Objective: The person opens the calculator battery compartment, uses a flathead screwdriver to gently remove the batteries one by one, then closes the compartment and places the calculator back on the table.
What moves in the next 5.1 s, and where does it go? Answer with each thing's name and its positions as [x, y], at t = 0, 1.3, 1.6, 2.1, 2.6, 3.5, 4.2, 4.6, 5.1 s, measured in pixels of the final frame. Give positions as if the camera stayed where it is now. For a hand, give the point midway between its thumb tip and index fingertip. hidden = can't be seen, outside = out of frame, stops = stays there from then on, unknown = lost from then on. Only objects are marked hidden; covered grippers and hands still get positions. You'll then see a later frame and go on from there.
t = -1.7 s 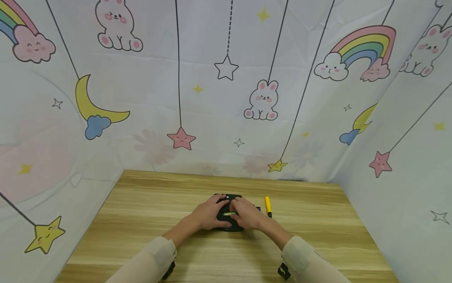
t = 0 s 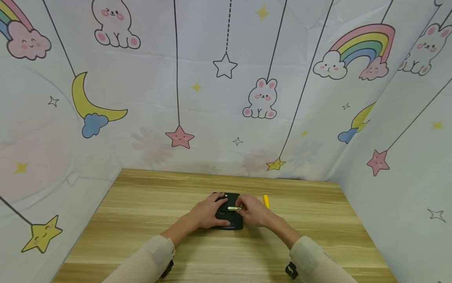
green battery: [234, 208] [247, 203] [249, 202] [250, 202] [252, 204] [253, 208] [253, 213] stops
right hand: [232, 207] [244, 203] [246, 202] [247, 201] [249, 203] [251, 207] [250, 210] stops

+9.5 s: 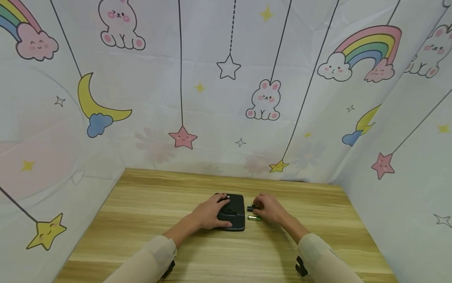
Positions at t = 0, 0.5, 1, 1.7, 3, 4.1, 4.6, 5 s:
black battery cover: [252, 208] [252, 208] [252, 207] [254, 204] [250, 203] [245, 205] [241, 206] [236, 206]
right hand: [248, 207] [248, 208] [248, 207] [249, 204] [246, 203] [239, 205] [235, 207] [233, 207]

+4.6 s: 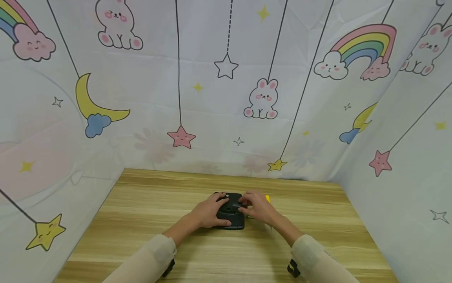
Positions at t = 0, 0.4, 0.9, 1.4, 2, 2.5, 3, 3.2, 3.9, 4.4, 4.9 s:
black battery cover: [239, 204] [235, 205] [232, 206] [229, 208] [228, 209] [227, 210] stops
right hand: [234, 205] [232, 206] [230, 207] [226, 208] [225, 209] stops

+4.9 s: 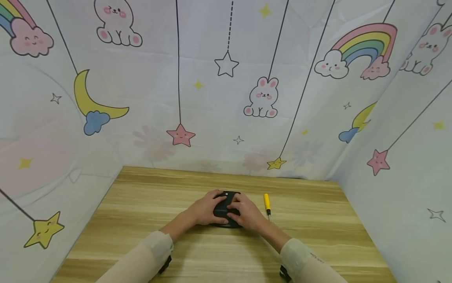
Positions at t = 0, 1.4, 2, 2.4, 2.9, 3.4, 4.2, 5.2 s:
left hand: [224, 207] [224, 207] [218, 207] [215, 209] [210, 209] stops
right hand: [223, 211] [227, 213] [231, 211] [233, 210] [237, 210] stops

